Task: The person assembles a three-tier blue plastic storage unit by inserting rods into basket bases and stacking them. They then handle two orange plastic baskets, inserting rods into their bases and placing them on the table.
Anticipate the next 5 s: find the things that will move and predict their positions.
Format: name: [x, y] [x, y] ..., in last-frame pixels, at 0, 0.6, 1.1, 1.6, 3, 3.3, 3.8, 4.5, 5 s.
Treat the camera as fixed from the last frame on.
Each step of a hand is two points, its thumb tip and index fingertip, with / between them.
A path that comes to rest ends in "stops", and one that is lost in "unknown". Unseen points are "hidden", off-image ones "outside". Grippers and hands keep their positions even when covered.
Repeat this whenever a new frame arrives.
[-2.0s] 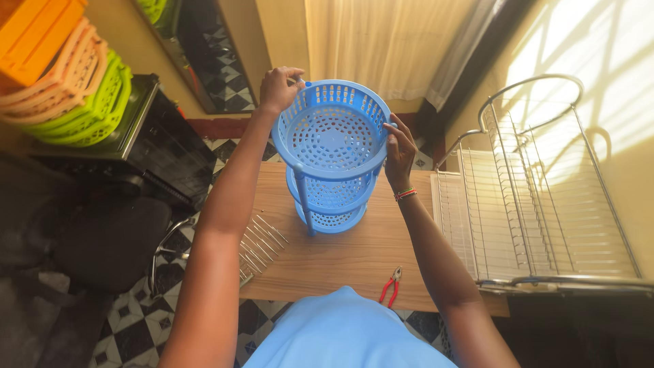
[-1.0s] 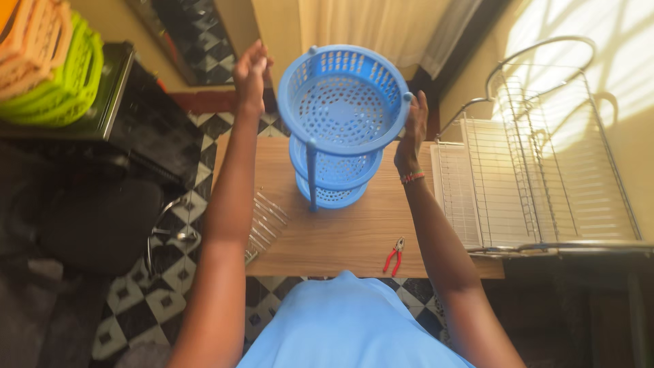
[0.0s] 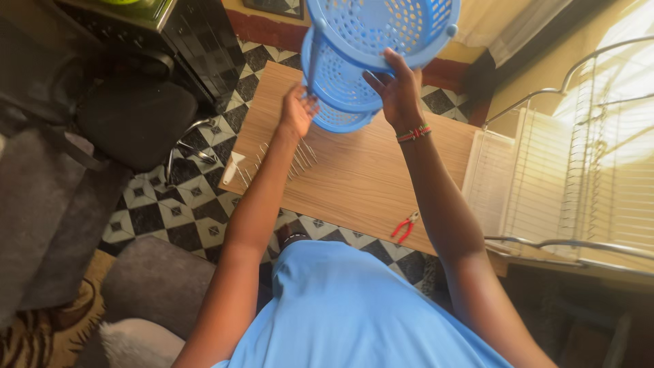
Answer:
blue three-tier plastic rack: [358, 61] [290, 49] [285, 54] [284, 44] stops
wire cup holder with prongs: [299, 157] [299, 157] [299, 157] [293, 146] [421, 171] [454, 206] [538, 250] [561, 243] [559, 249]
wire cutlery basket: [250, 172] [250, 172] [250, 172] [264, 164] [348, 190] [390, 223] [481, 269] [471, 256] [475, 221]
left hand: [299, 83]/[311, 84] [253, 75]/[265, 76] [258, 105]/[262, 102] [262, 161]/[267, 152] [376, 161]/[370, 156] [425, 197]/[417, 195] [506, 240]/[497, 231] [465, 213]/[467, 214] [440, 180]/[442, 184]
right hand: [391, 55]/[389, 49] [300, 32]/[321, 34] [309, 42]/[318, 48] [288, 155]/[304, 142] [454, 184]/[444, 171] [516, 214]/[489, 197] [556, 271]/[560, 263] [602, 263]/[609, 261] [565, 284]/[583, 284]

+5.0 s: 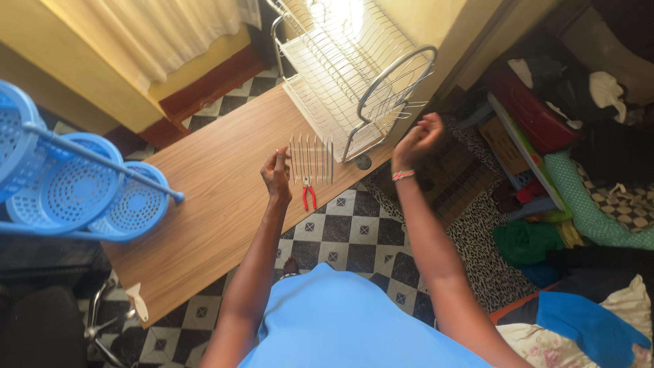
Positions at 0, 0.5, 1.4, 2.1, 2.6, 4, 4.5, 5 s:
wire cutlery basket: [311, 160] [287, 141] outside outside outside outside hidden hidden
left hand: [280, 150]/[287, 149] [258, 135]/[256, 127] [232, 35]/[223, 26] outside outside [181, 78]/[178, 70] [174, 147]/[183, 145] [132, 259]/[140, 256]
right hand: [418, 126]/[425, 116] [307, 134]/[308, 117] [260, 10]/outside [270, 12]/outside [268, 12]/outside [239, 13]/outside [176, 155]/[171, 153] [137, 250]/[133, 258]

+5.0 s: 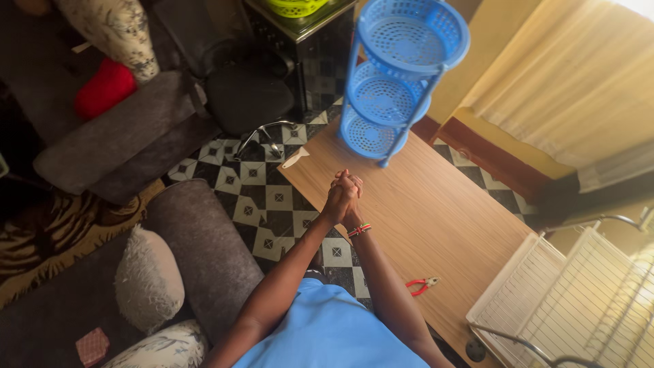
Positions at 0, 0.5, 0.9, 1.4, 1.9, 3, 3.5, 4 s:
left hand: [355, 191]/[355, 194] [261, 145]/[266, 151] [229, 116]/[234, 125] [236, 65]/[241, 65] outside outside outside outside
right hand: [344, 179]/[337, 178] [264, 141]/[257, 143] [239, 112]/[230, 111] [232, 68]/[229, 71] outside outside outside outside

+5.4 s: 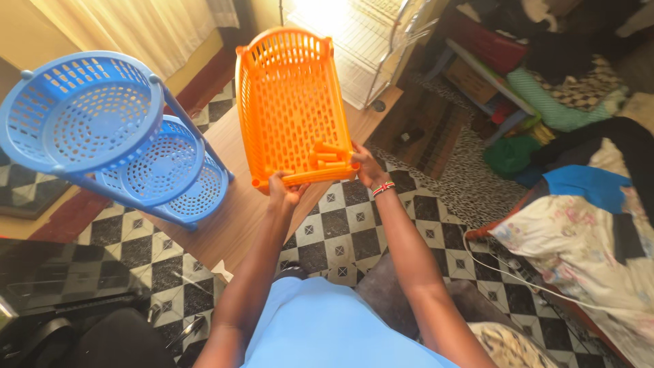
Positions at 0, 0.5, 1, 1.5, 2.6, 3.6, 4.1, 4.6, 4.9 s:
orange plastic basket with corner sockets: [294, 110] [254, 125] [251, 106] [256, 99] [256, 92] [272, 74] [290, 70] [292, 61] [292, 64]
nested orange plastic baskets: [290, 123] [257, 135] [256, 117] [261, 110] stops
short orange plastic leg: [328, 148] [290, 145] [285, 116] [288, 112] [303, 79] [336, 82] [359, 94] [354, 93] [369, 91]
short orange plastic leg: [327, 157] [290, 153] [281, 124] [281, 120] [278, 113] [282, 90] [297, 67] [300, 84] [301, 91]
short orange plastic leg: [283, 174] [263, 177] [264, 145] [268, 130] [267, 132] [264, 120] [292, 100] [293, 110] [290, 114]
short orange plastic leg: [333, 166] [299, 158] [295, 128] [297, 124] [298, 115] [309, 104] [325, 84] [325, 104] hidden
left hand: [286, 172]/[293, 167] [266, 172]/[272, 168] [277, 153]/[277, 151] [263, 163]/[243, 174] [250, 145]/[248, 150] [292, 130]/[274, 138] [315, 122]/[296, 121] [318, 110]/[292, 118] [321, 109]/[293, 128]
right hand: [351, 158]/[340, 138] [310, 149]/[304, 137] [311, 124]/[300, 111] [300, 109]/[293, 100] [296, 91]/[296, 88] [327, 64]/[322, 70] [361, 83]/[358, 85] [360, 80]/[347, 90] [374, 68]/[352, 84]

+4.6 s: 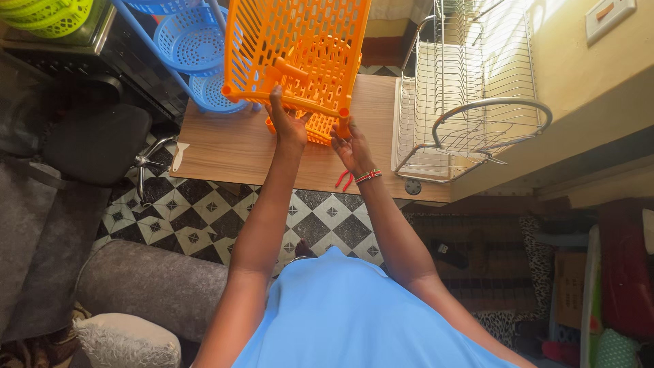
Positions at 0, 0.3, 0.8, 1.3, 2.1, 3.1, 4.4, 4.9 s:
orange plastic basket with corner sockets: [298, 49] [300, 52] [296, 58] [321, 82] [293, 85] [259, 93] [245, 157] [238, 150]
short orange plastic leg: [343, 125] [343, 128] [340, 133] [318, 172] [275, 175] [222, 175] [229, 259] [222, 249]
short orange plastic leg: [291, 70] [291, 76] [290, 85] [303, 100] [345, 125] [345, 132] [346, 147] [344, 145]
short orange plastic leg: [270, 80] [268, 82] [266, 91] [275, 105] [249, 119] [227, 95] [203, 167] [195, 155]
short orange plastic leg: [298, 101] hidden hidden hidden [258, 138] hidden [200, 215] [196, 203]
left hand: [278, 93]/[273, 89] [283, 96]/[271, 98] [283, 104]/[270, 101] [280, 125]/[273, 114] [222, 110]/[238, 104] [270, 131]/[268, 125] [264, 196]/[255, 189] [261, 187]/[255, 182]
right hand: [354, 119]/[342, 118] [356, 113]/[341, 113] [347, 121]/[338, 122] [304, 107]/[304, 87] [341, 102]/[337, 101] [358, 116]/[350, 116] [353, 129]/[337, 128] [348, 130]/[338, 128]

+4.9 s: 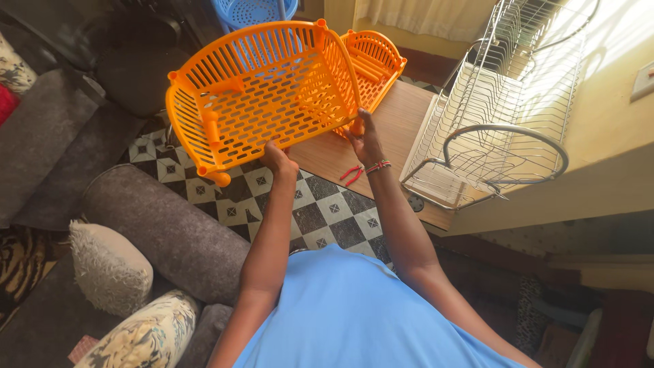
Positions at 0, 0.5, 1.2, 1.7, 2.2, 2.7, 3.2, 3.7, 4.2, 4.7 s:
orange plastic basket with corner sockets: [264, 97] [286, 103] [274, 107] [279, 106] [286, 112] [316, 83] [343, 72] [363, 49] [365, 55] [364, 58]
short orange plastic leg: [219, 178] [214, 160] [208, 166] [195, 111] [235, 135] [268, 156] [279, 128] [296, 83] [295, 86] [293, 92]
short orange plastic leg: [358, 126] [353, 168] [352, 165] [311, 197] [277, 197] hidden hidden hidden hidden hidden
short orange plastic leg: [226, 87] [258, 80] [315, 83] [380, 87] [381, 101] [382, 114] [382, 126] [379, 134] [376, 133] [372, 138]
short orange plastic leg: [212, 129] [229, 114] [293, 150] [272, 150] [261, 144] [278, 104] [316, 87] [348, 43] [348, 49] [343, 56]
left hand: [272, 137]/[269, 132] [279, 149]/[271, 139] [268, 147]/[270, 145] [248, 131]/[254, 125] [245, 111]/[233, 108] [307, 152]/[299, 156] [325, 126]/[319, 124] [339, 79]/[341, 82] [348, 85]/[340, 87] [343, 93]/[340, 92]
right hand: [365, 111]/[359, 110] [326, 92]/[327, 84] [313, 90]/[319, 76] [360, 89]/[379, 79] [347, 127]/[354, 116] [357, 129]/[359, 120] [382, 126]/[381, 127] [385, 137]/[383, 129] [394, 114]/[381, 117] [387, 122]/[375, 126]

